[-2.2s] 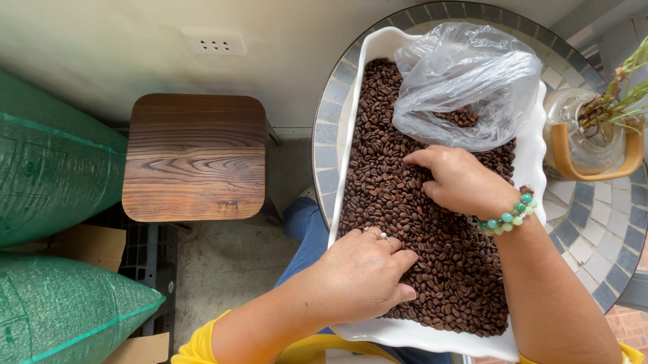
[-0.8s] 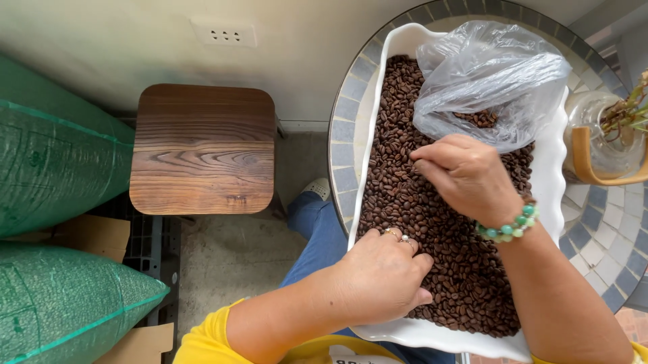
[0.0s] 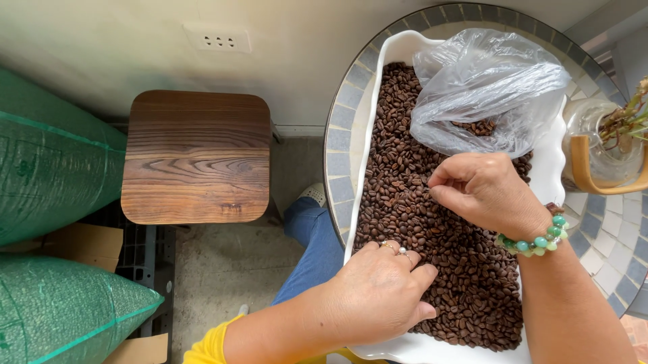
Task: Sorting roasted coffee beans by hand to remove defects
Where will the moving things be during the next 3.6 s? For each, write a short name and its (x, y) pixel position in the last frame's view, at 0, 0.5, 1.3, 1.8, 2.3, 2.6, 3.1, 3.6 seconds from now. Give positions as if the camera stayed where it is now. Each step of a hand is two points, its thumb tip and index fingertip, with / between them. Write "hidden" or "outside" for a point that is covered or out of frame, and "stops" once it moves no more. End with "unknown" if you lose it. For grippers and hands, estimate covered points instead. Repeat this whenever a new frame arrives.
right hand: (435, 185)/(436, 191) (448, 180)/(440, 175) (459, 182)/(441, 176) (450, 194)/(434, 185) (450, 192)/(442, 191) (485, 133)/(484, 134) (491, 126)/(484, 124) (420, 221)/(406, 195)

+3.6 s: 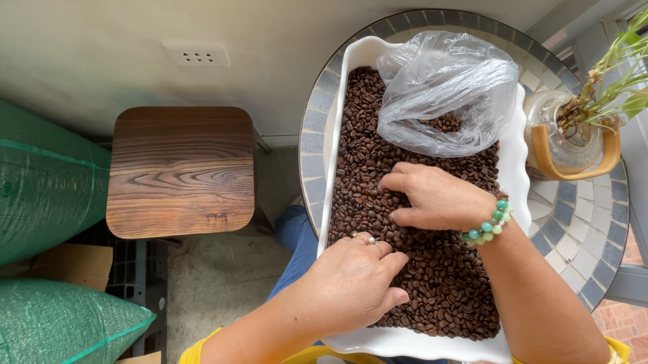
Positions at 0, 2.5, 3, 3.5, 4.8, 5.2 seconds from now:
white scalloped tray of coffee beans: (421, 200) (421, 200) (421, 200) (421, 200) (425, 214) (421, 214)
clear plastic bag with beans: (448, 94) (448, 94) (448, 94) (448, 94) (448, 114) (443, 113)

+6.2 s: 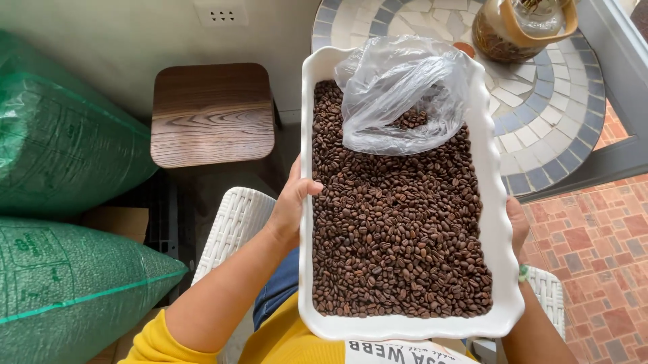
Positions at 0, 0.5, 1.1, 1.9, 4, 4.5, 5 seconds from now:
white scalloped tray of coffee beans: (402, 194) (403, 218) (416, 331) outside hidden outside outside
clear plastic bag with beans: (403, 96) (393, 117) (336, 257) outside hidden outside outside
left hand: (326, 191)/(318, 142) (324, 235)/(312, 180) outside outside unknown
right hand: (490, 194)/(498, 186) (549, 226)/(524, 218) (560, 338)/(558, 339) (493, 322)/(496, 320) unknown

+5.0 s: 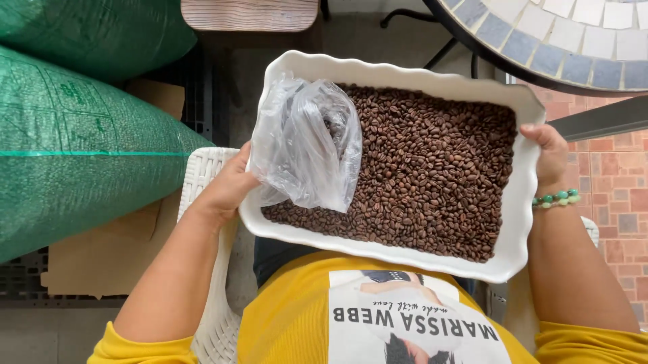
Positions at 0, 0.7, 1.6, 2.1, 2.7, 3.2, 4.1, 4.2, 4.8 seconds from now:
white scalloped tray of coffee beans: (390, 165) (392, 163) (383, 145) stops
clear plastic bag with beans: (307, 144) (310, 140) (311, 126) (292, 115) (313, 119) (305, 113) stops
left hand: (277, 167)/(278, 142) (282, 157)/(276, 133) (395, 185)/(405, 178) (308, 139)/(304, 130) (353, 150)/(329, 100) (397, 151)/(406, 124) (375, 110)/(390, 116) (375, 107)/(391, 114) (382, 104)/(395, 113)
right hand: (525, 130)/(527, 129) (515, 129)/(523, 133) (466, 109)/(456, 103) (383, 134)/(357, 120) (394, 131)/(375, 123) (425, 136)/(414, 115) (465, 120)/(443, 95) (458, 123)/(437, 97) (447, 134)/(430, 113)

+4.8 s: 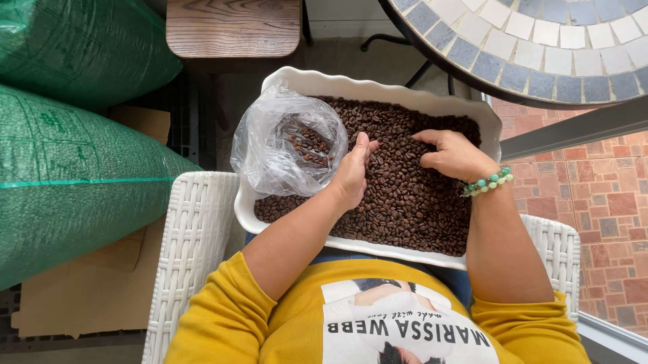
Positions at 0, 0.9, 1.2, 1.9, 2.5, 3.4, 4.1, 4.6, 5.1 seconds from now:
left hand: (362, 131)/(376, 138) (362, 129)/(367, 141) (356, 129)/(372, 139) (350, 128)/(393, 145) (357, 134)/(397, 149) (366, 124)/(414, 145) (371, 127)/(415, 147) (364, 126)/(409, 146) (396, 155)/(398, 156)
right hand: (427, 158)/(410, 138) (410, 149)/(386, 121) (411, 166)/(384, 146) (446, 114)/(441, 103) (448, 105)/(463, 96) (454, 120)/(457, 109) (401, 166)/(398, 154) (407, 146)/(404, 147) (365, 143)/(355, 140)

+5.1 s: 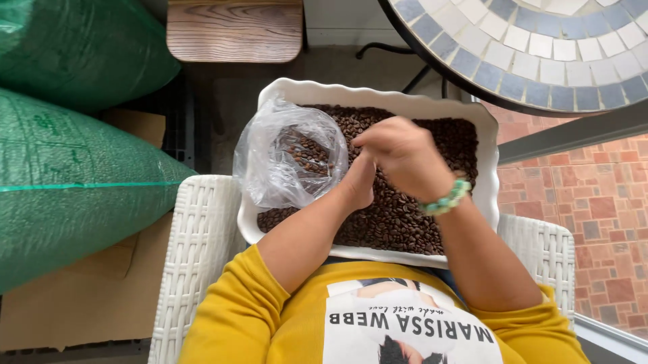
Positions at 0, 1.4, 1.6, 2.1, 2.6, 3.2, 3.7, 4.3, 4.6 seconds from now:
left hand: (395, 157)/(397, 159) (371, 126)/(389, 135) (371, 128)/(382, 142) (367, 126)/(384, 141) (364, 128)/(394, 145) (366, 126)/(393, 146) (376, 120)/(390, 130) (369, 124)/(385, 145) (370, 127)/(392, 145)
right hand: (368, 145)/(358, 142) (431, 150)/(418, 129) (454, 140)/(446, 116) (439, 144)/(433, 137) (415, 165)/(407, 158) (407, 166)/(404, 162) (373, 148)/(373, 148) (545, 105)/(578, 87) (499, 151)/(509, 135)

